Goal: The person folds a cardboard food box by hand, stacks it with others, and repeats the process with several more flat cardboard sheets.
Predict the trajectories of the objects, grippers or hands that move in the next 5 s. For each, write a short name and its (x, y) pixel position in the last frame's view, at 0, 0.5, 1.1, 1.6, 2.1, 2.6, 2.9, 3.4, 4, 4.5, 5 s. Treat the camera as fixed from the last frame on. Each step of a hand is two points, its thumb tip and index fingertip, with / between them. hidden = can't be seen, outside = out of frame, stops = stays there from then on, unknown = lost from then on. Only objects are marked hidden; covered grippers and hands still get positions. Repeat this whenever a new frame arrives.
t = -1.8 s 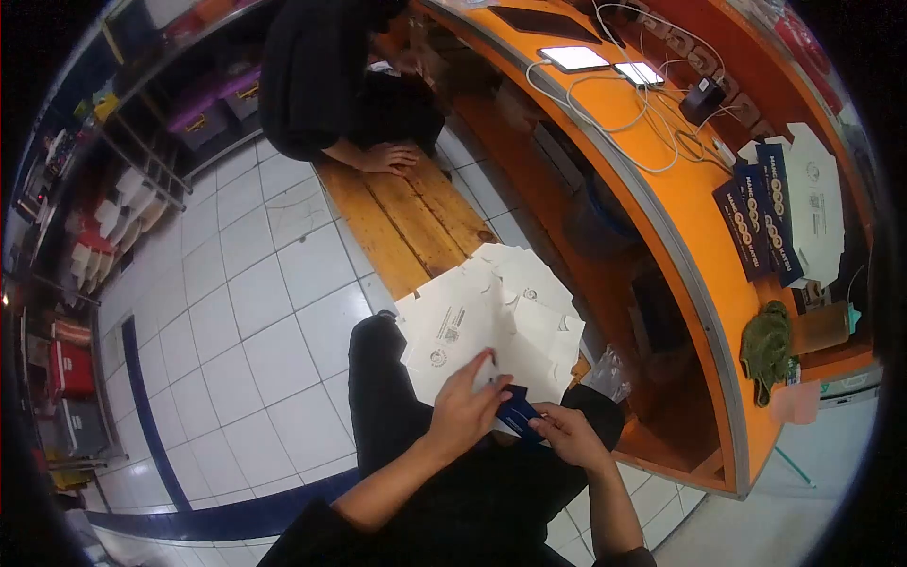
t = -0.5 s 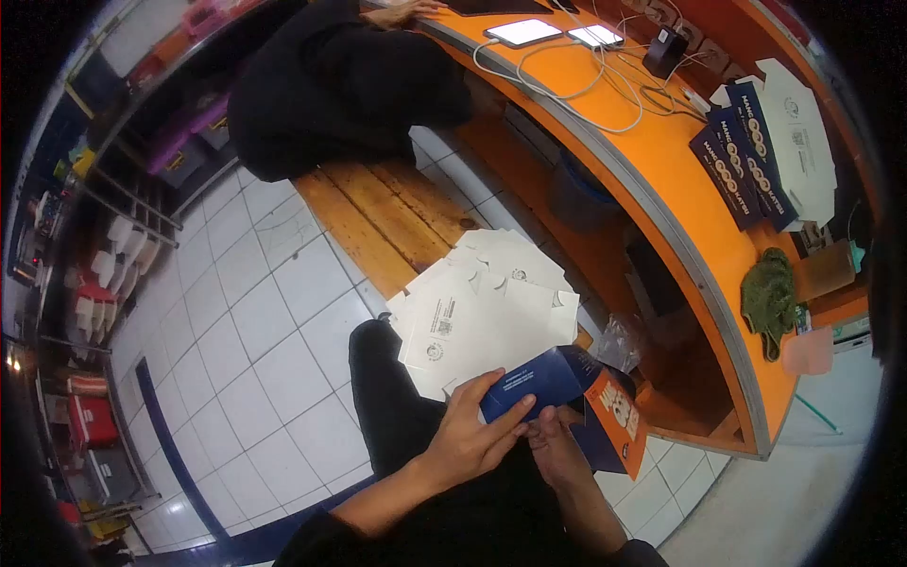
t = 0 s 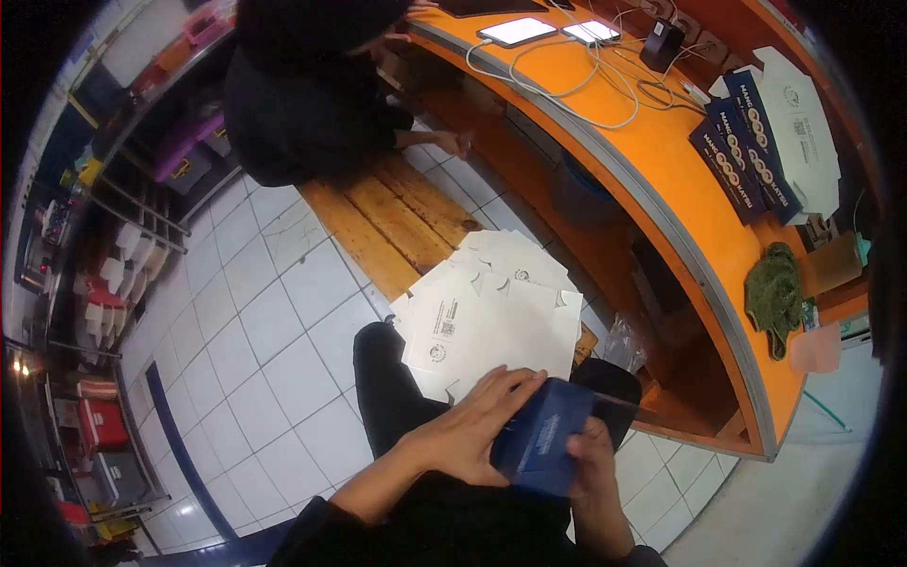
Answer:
navy and orange cardboard food box with white inside: (550, 432) (538, 393) (537, 389) (537, 386) (548, 366) (510, 349) (846, 196) (794, 128) (782, 147) stops
navy and orange cardboard food box with white inside: (485, 329) (485, 329) (485, 329) (485, 329) (485, 329) (485, 329) (485, 329) (485, 329) (488, 342) (476, 349) (457, 357)
left hand: (519, 473)/(540, 368) (481, 423)/(494, 409) (490, 418)/(488, 410) (479, 414)/(473, 403) (517, 425)/(512, 417) (515, 437)/(520, 427) (521, 427)/(510, 402) (503, 427)/(496, 401) (464, 405)/(462, 397) (496, 427)/(493, 421) (482, 421)/(481, 421)
right hand: (567, 436)/(550, 406) (515, 476)/(502, 438) (534, 423)/(536, 430) (538, 432)/(542, 431) (550, 425)/(555, 422) (569, 395)/(596, 353) (853, 287)/(842, 266) (840, 207)/(824, 213) (512, 418)/(517, 394) (515, 409)/(516, 400) (517, 407)/(517, 401)

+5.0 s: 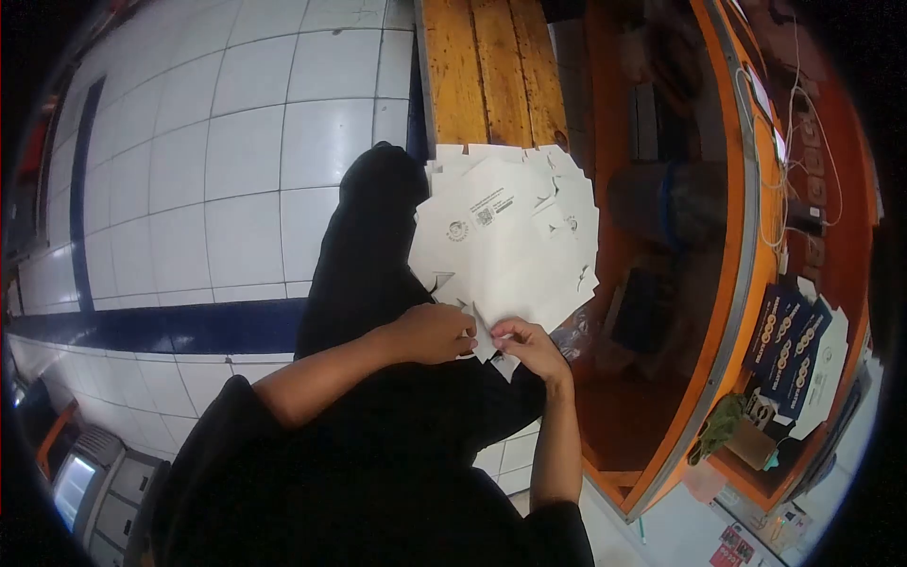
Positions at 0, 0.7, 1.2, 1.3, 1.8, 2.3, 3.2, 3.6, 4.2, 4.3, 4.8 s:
navy and orange cardboard food box with white inside: (499, 266) (546, 282) (535, 280) (518, 276) (525, 279) (555, 311) (605, 355) (593, 371) (567, 400) (582, 394) (542, 352)
left hand: (471, 346)/(463, 341) (538, 313)/(562, 287) (502, 286)/(511, 259) (483, 294)/(485, 261) (493, 308)/(498, 272) (516, 331)/(549, 324) (545, 418)/(582, 395) (566, 386)/(592, 361) (511, 430)/(597, 340) (505, 426)/(578, 334) (470, 339)/(484, 305)
right hand: (496, 345)/(496, 337) (547, 339)/(543, 332) (566, 338)/(560, 333) (568, 338)/(561, 334) (560, 348)/(551, 344) (545, 356)/(543, 347) (634, 379)/(622, 354) (597, 375)/(587, 346) (588, 400)/(573, 367) (611, 400)/(585, 363) (482, 413)/(488, 383)

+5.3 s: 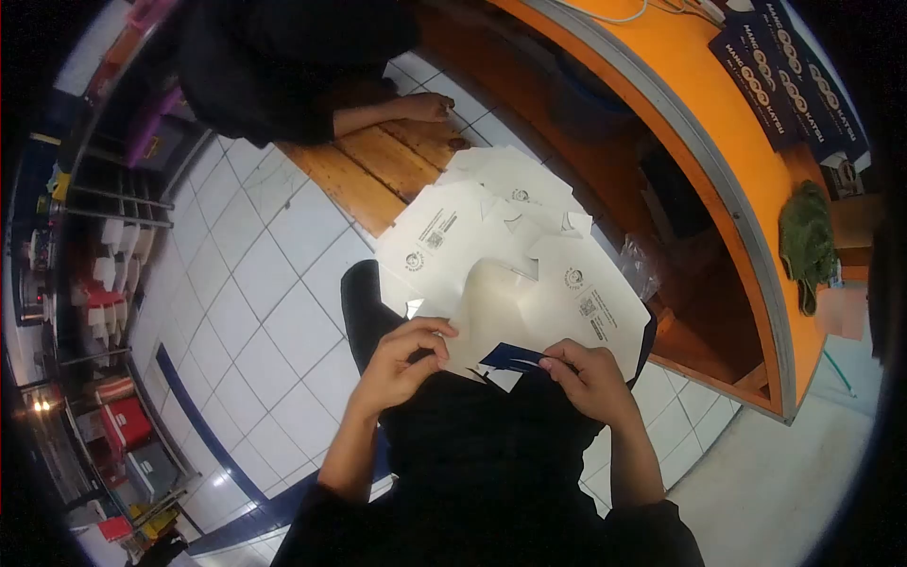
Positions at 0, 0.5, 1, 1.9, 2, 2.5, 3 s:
navy and orange cardboard food box with white inside: (539, 312) (529, 321) (508, 319) (546, 298) (526, 345) hidden hidden
left hand: (448, 364)/(447, 356) (476, 373)/(475, 361) (469, 353)/(458, 347) (504, 379)/(473, 346) (471, 348)/(429, 303) (525, 376)/(518, 319) (495, 373)/(491, 342)
right hand: (547, 365)/(544, 365) (517, 381)/(518, 374) (556, 355)/(559, 352) (575, 355)/(583, 323) (579, 367)/(593, 324) unknown

